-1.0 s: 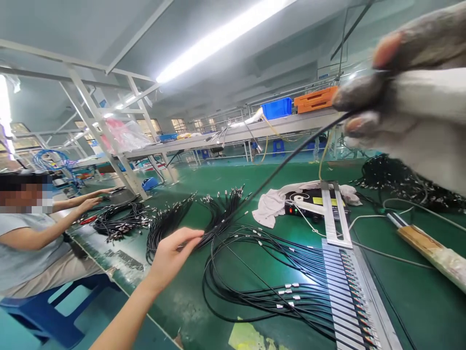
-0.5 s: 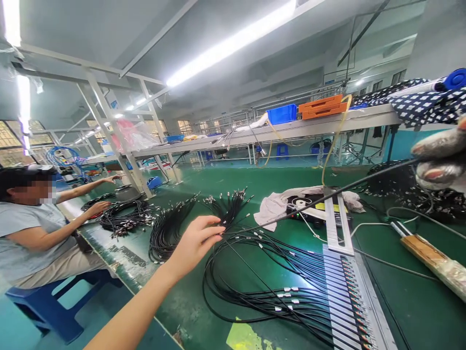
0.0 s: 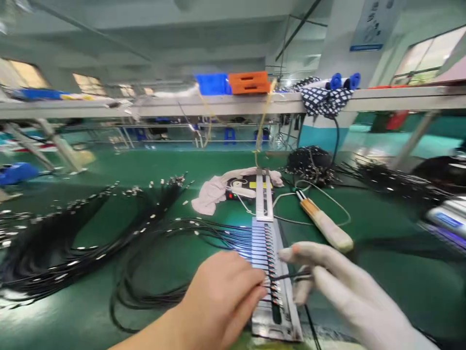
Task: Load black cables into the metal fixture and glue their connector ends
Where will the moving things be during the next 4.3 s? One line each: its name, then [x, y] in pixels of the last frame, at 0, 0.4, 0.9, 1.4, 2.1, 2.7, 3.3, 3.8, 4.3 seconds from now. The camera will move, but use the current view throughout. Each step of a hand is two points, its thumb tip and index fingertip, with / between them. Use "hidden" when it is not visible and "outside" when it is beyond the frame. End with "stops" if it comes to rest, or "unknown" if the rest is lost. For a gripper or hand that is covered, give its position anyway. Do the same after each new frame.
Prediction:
black cable with metal connector: [280, 277] [287, 313] [281, 308] [273, 317] [270, 322] [266, 329] [264, 338] [270, 340] outside
left hand: [258, 288]/[268, 283] [283, 321]/[292, 327] [277, 320]/[288, 316] [273, 328]/[276, 330] [270, 328]/[269, 346] [268, 337]/outside [263, 348]/[270, 345] [263, 343]/[274, 334] outside/[274, 342]
right hand: [318, 264]/[296, 250] [306, 303]/[298, 306] [297, 302]/[290, 301] [283, 307]/[301, 331] [278, 313]/[297, 339] [277, 324]/outside [276, 331]/outside [276, 335]/outside [276, 347]/outside

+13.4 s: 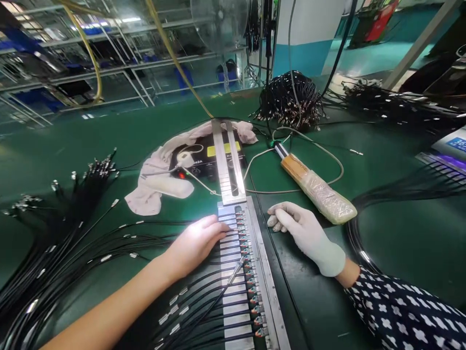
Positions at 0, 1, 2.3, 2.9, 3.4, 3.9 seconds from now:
black cable with metal connector: [222, 294] [222, 294] [238, 295] outside outside outside
left hand: [225, 233]/[231, 231] [213, 237]/[233, 229] [233, 316]/[235, 323] outside outside outside
right hand: [274, 209]/[269, 215] [274, 212]/[268, 219] [250, 327]/[253, 308] [283, 292]/[276, 288] [280, 271]/[277, 279] [279, 269]/[277, 278]

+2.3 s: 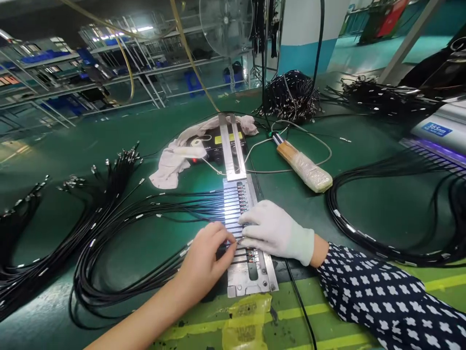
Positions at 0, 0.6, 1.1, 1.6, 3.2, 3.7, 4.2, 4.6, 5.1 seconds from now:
black cable with metal connector: [237, 243] [162, 294] [152, 291] [169, 286] hidden hidden hidden hidden hidden
glue syringe with hose: [277, 140] [277, 140] [277, 140] [277, 140] [299, 136] [366, 189] [418, 163] [367, 180] [284, 178]
tape-wrapped brown syringe cover: [304, 167] [304, 167] [304, 167] [304, 167] [322, 219] [288, 213] [259, 207] [277, 159] [292, 161]
left hand: [231, 245]/[233, 250] [226, 280]/[236, 276] [222, 278]/[235, 271] [227, 279]/[238, 274] [284, 265]/[287, 242] unknown
right hand: [243, 246]/[246, 242] [267, 229]/[263, 229] [267, 220]/[265, 226] [267, 220]/[265, 226] [325, 186]/[300, 182] [443, 162]/[382, 179] outside/[403, 149] [396, 162]/[350, 168] [252, 174]/[255, 175]

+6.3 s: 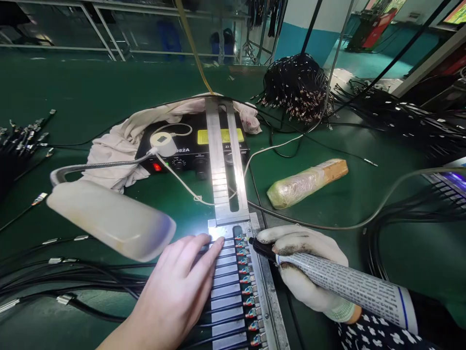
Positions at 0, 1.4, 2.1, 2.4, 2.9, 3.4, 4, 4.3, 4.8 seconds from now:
glue syringe with hose: [349, 284] [350, 286] [348, 281] [344, 279] [370, 311] [353, 301] [357, 302] [357, 301] [351, 292]
right hand: [276, 268]/[275, 258] [280, 270]/[277, 259] [280, 263]/[276, 255] [277, 264]/[275, 252] [293, 287]/[291, 268] [278, 286]/[279, 267] [283, 287]/[280, 271] [283, 283]/[281, 270] [282, 277]/[280, 263]

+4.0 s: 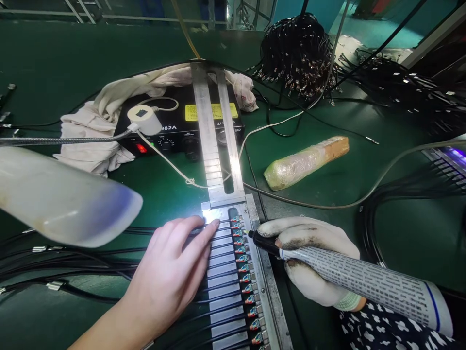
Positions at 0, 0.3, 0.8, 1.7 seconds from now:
glue syringe with hose: [357, 277] [357, 276] [350, 267] [361, 286]
right hand: [279, 265]/[276, 250] [279, 261]/[277, 249] [278, 255]/[276, 242] [279, 270]/[278, 253]

